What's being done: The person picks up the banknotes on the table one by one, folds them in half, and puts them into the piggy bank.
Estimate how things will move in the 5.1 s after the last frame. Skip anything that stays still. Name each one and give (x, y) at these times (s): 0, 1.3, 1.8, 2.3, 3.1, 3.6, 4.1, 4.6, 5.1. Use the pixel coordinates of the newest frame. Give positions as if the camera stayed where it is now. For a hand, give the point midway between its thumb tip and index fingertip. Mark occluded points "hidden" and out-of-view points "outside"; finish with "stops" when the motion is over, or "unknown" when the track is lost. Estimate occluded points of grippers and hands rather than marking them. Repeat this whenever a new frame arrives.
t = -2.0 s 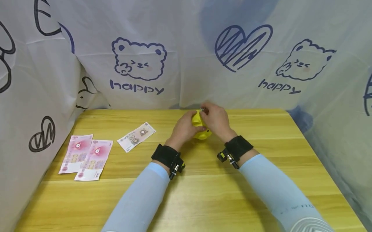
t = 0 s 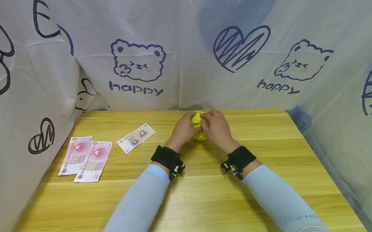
pale brown 20 banknote: (136, 138) (136, 137) (146, 140) (168, 148) (191, 159) (191, 159) (190, 157) (191, 154) (190, 150)
left hand: (198, 119) (153, 139) (163, 152) (178, 162) (195, 177) (186, 167) (175, 149) (174, 146) (173, 141)
right hand: (200, 117) (211, 130) (211, 134) (209, 138) (203, 148) (203, 150) (203, 147) (204, 144) (205, 142)

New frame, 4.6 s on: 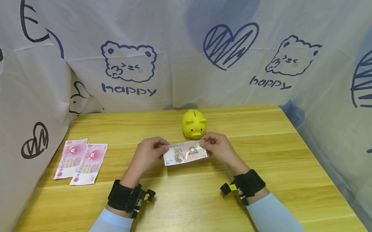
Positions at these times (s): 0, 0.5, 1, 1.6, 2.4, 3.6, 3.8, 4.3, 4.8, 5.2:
pale brown 20 banknote: (185, 153) (184, 149) (181, 134) (183, 142) (184, 141) (186, 153) (187, 157) (180, 146) (185, 141) (185, 144)
left hand: (168, 145) (167, 140) (172, 138) (174, 140) (172, 138) (175, 140) (180, 145) (173, 138) stops
right hand: (198, 142) (199, 140) (199, 136) (192, 138) (192, 138) (190, 139) (189, 142) (185, 147) (191, 138) (193, 138)

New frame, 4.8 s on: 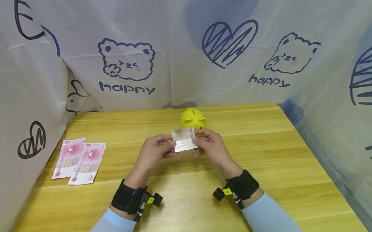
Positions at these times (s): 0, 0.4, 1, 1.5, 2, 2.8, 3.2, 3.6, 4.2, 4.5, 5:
pale brown 20 banknote: (184, 139) (184, 143) (183, 144) (183, 145) (182, 148) (183, 141) (184, 141) (184, 143) (185, 143) (186, 140) (189, 142)
left hand: (174, 139) (173, 138) (176, 138) (178, 142) (180, 144) (173, 137) (175, 138) (180, 141) (177, 142) (177, 139) (182, 142)
right hand: (191, 136) (192, 136) (189, 137) (182, 145) (183, 148) (189, 137) (190, 139) (185, 141) (189, 140) (192, 138) (187, 142)

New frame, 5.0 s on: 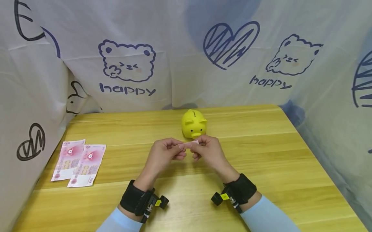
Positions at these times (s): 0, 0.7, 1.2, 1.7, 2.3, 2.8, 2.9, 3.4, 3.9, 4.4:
pale brown 20 banknote: (189, 144) (193, 135) (205, 110) (200, 107) (199, 105) (198, 103) (198, 103) (196, 107) (195, 111) hidden
left hand: (183, 144) (185, 138) (187, 120) (192, 118) stops
right hand: (188, 144) (194, 133) (204, 107) (199, 103) (197, 103) (194, 101) (193, 102) (192, 106) (193, 112) (193, 113)

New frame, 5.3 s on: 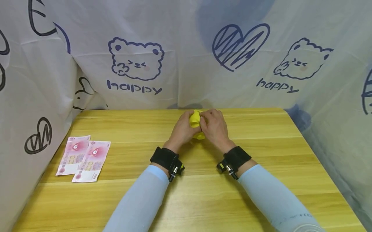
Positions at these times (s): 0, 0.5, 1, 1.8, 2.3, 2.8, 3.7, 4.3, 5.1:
pink 100 banknote: (92, 161) (92, 161) (92, 161) (92, 161) (92, 162) (107, 157) (177, 153) (185, 154) (190, 142)
left hand: (196, 119) (198, 119) (166, 132) (137, 145) (140, 144) (146, 151) (198, 174) (185, 165) (173, 138)
right hand: (200, 116) (204, 114) (219, 121) (217, 128) (216, 130) (216, 131) (213, 134) (200, 149) (202, 138)

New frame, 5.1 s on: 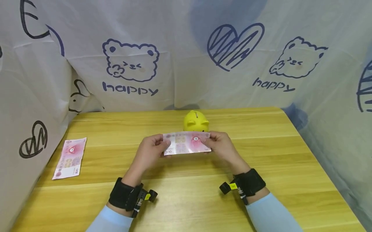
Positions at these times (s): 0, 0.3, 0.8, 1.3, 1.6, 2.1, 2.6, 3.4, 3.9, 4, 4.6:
pink 100 banknote: (187, 143) (186, 139) (190, 137) (183, 147) (180, 138) (186, 140) (186, 140) (187, 149) (187, 152) (187, 153) (182, 144)
left hand: (170, 139) (168, 139) (170, 139) (177, 139) (172, 133) (176, 137) (175, 136) (175, 138) (179, 138) (180, 140) (172, 136)
right hand: (199, 138) (202, 136) (204, 133) (199, 136) (194, 140) (195, 139) (196, 136) (196, 137) (193, 139) (192, 141) (187, 148)

